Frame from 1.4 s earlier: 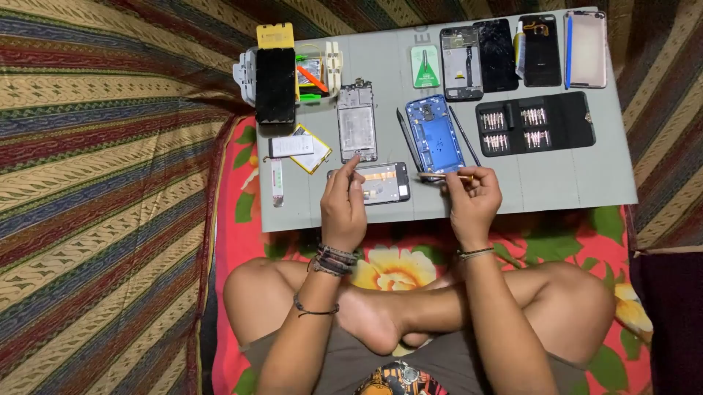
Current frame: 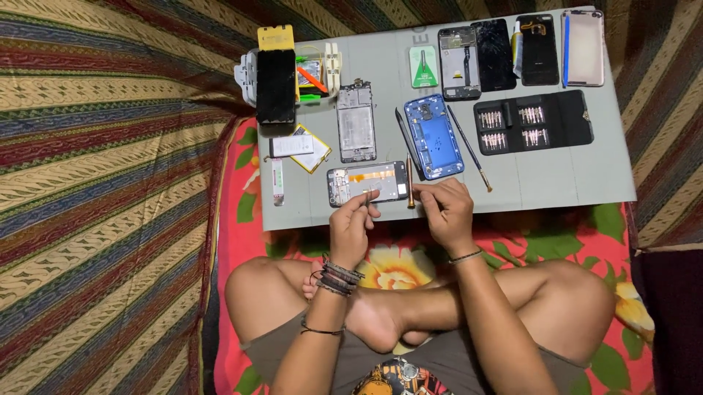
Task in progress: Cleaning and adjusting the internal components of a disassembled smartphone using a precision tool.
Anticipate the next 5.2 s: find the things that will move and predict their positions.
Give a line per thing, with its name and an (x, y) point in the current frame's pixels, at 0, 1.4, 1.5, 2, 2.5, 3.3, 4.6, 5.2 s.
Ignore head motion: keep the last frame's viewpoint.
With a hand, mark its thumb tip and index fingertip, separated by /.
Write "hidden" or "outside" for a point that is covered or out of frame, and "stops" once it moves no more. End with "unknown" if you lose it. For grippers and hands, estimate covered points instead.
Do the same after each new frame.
thin blue-handled brush: (469, 148) (469, 148) (469, 148) (469, 148) (469, 148) (473, 146) (504, 179) (489, 221)
curved-tip metal tweezers: (367, 202) (427, 136) (428, 136) (429, 137) (429, 137) (424, 131) (405, 149) (379, 191)
left hand: (363, 210)/(378, 195) (420, 139)/(426, 134) (421, 140)/(426, 135) (422, 142)/(427, 138) (422, 141)/(427, 138) (420, 131)/(427, 127) (410, 150)/(411, 146) (383, 189)/(386, 185)
right hand: (423, 189)/(413, 186) (452, 174)/(453, 172) (452, 174)/(453, 172) (453, 174)/(453, 173) (455, 173)/(453, 173) (485, 164)/(495, 161) (503, 189)/(498, 179) (439, 196)/(449, 198)

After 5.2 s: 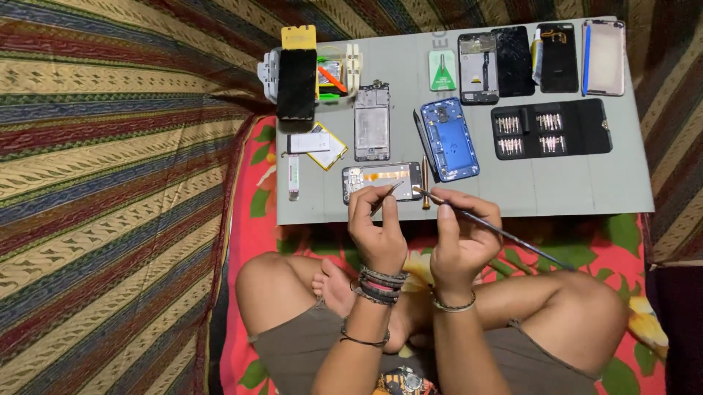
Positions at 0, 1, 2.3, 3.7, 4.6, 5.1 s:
thin blue-handled brush: (494, 229) (466, 241) (475, 233) (473, 244) (494, 224) (491, 220)
curved-tip metal tweezers: (386, 195) (379, 201) (392, 211) (382, 202) (391, 206) (398, 223)
left hand: (389, 193)/(392, 189) (377, 201)/(380, 197) (391, 210)/(394, 202) (376, 206)/(384, 200) (390, 215)/(395, 211) (399, 217)/(402, 210)
right hand: (444, 202)/(455, 204) (416, 209)/(421, 210) (430, 203)/(434, 204) (419, 209)/(422, 213) (450, 207)/(455, 205) (448, 205)/(452, 201)

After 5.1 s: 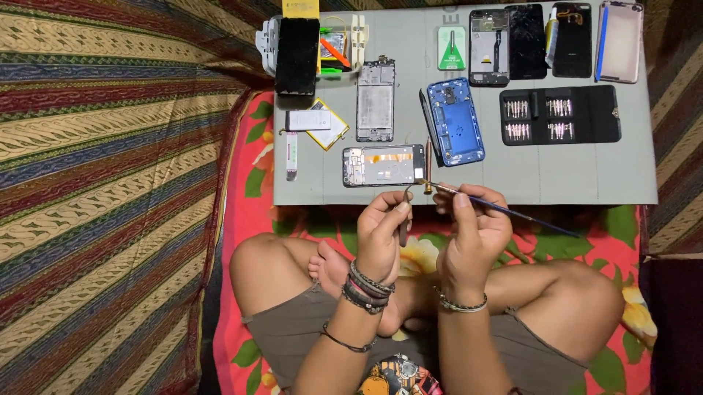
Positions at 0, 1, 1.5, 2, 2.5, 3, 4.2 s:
thin blue-handled brush: (505, 211) (503, 213) (500, 221) (490, 226) (485, 240) (474, 249) (487, 219)
curved-tip metal tweezers: (404, 211) (403, 211) (398, 205) (396, 202) (393, 200) (390, 201) (401, 210)
right hand: (460, 193)/(464, 189) (450, 193)/(454, 191) (443, 194)/(448, 193) (439, 193)/(442, 192) (434, 200)/(437, 202) (421, 206)/(424, 211) (441, 202)/(445, 202)

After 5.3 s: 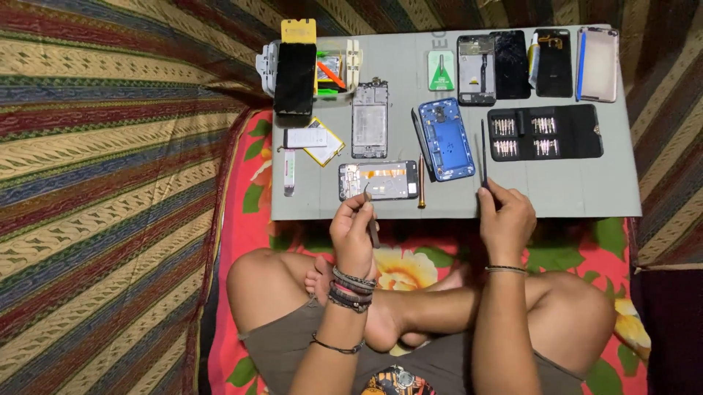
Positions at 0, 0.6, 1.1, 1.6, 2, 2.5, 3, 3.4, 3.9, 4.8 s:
gold precision screwdriver: (421, 182) (421, 182) (421, 182) (426, 186) (437, 212) (425, 220) stops
curved-tip metal tweezers: (370, 216) (382, 221) (380, 218) (383, 219) (388, 224) (397, 226) (402, 227) (403, 226) (404, 221) (399, 217)
left hand: (369, 204)/(369, 199) (379, 208)/(378, 200) (377, 208)/(377, 201) (380, 208)/(380, 201) (389, 216)/(390, 208) (396, 221)/(397, 212) (404, 224)/(404, 216) (403, 225)/(402, 215) (405, 226)/(405, 218) (401, 219)/(403, 216)
right hand: (483, 191)/(488, 182) (467, 191)/(476, 180) (414, 203)/(427, 188) (430, 206)/(436, 187) (440, 219)/(432, 209) (430, 231)/(422, 225) (430, 234)/(429, 226) (427, 235)/(428, 225) (427, 234)/(427, 226) (432, 231)/(428, 223)

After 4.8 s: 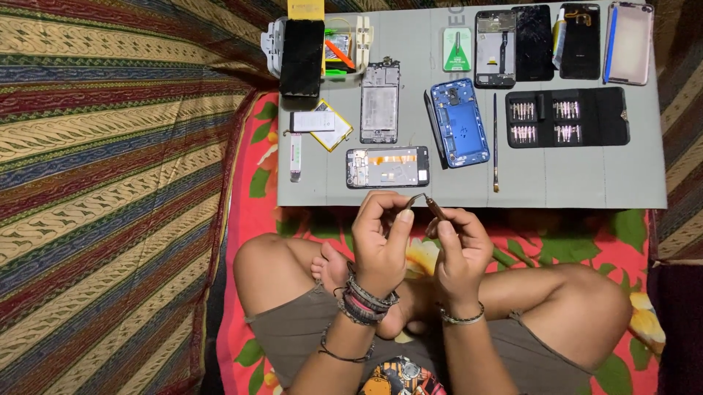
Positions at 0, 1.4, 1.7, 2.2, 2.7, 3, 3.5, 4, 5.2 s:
gold precision screwdriver: (437, 213) (436, 212) (436, 212) (435, 213) (435, 213) (451, 201) (478, 184) (481, 175) (459, 183)
curved-tip metal tweezers: (408, 207) (407, 207) (407, 207) (407, 207) (407, 207) (398, 199) (378, 169) (393, 158) hidden
left hand: (410, 209)/(412, 206) (409, 211)/(411, 206) (410, 211)/(411, 205) (408, 211)/(411, 205) (409, 211)/(411, 205) (405, 205)/(404, 193) (379, 171)/(383, 161) (390, 161)/(394, 154) (416, 177)/(394, 151)
right hand: (441, 222)/(437, 213) (442, 223)/(436, 215) (442, 223)/(437, 214) (441, 224)/(436, 214) (442, 223)/(438, 214) (456, 214)/(452, 204) (482, 195)/(486, 189) (489, 185)/(491, 180) (467, 180)/(465, 181)

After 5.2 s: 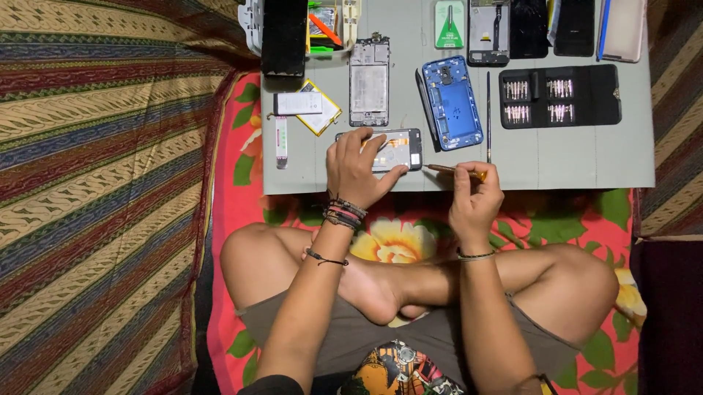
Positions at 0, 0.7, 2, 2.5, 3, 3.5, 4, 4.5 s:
gold precision screwdriver: (453, 170) (452, 171) (435, 154) stops
left hand: (408, 164)/(385, 137) (408, 165)/(385, 139) (408, 165)/(398, 141) (429, 158)/(420, 162) (425, 164)/(423, 163) stops
right hand: (461, 167)/(459, 168) (458, 167)/(456, 169) (418, 152)/(435, 156) (416, 152)/(433, 155) (423, 154)/(433, 156) (428, 158)/(435, 156) (425, 156)/(430, 150) (426, 156)/(426, 150)

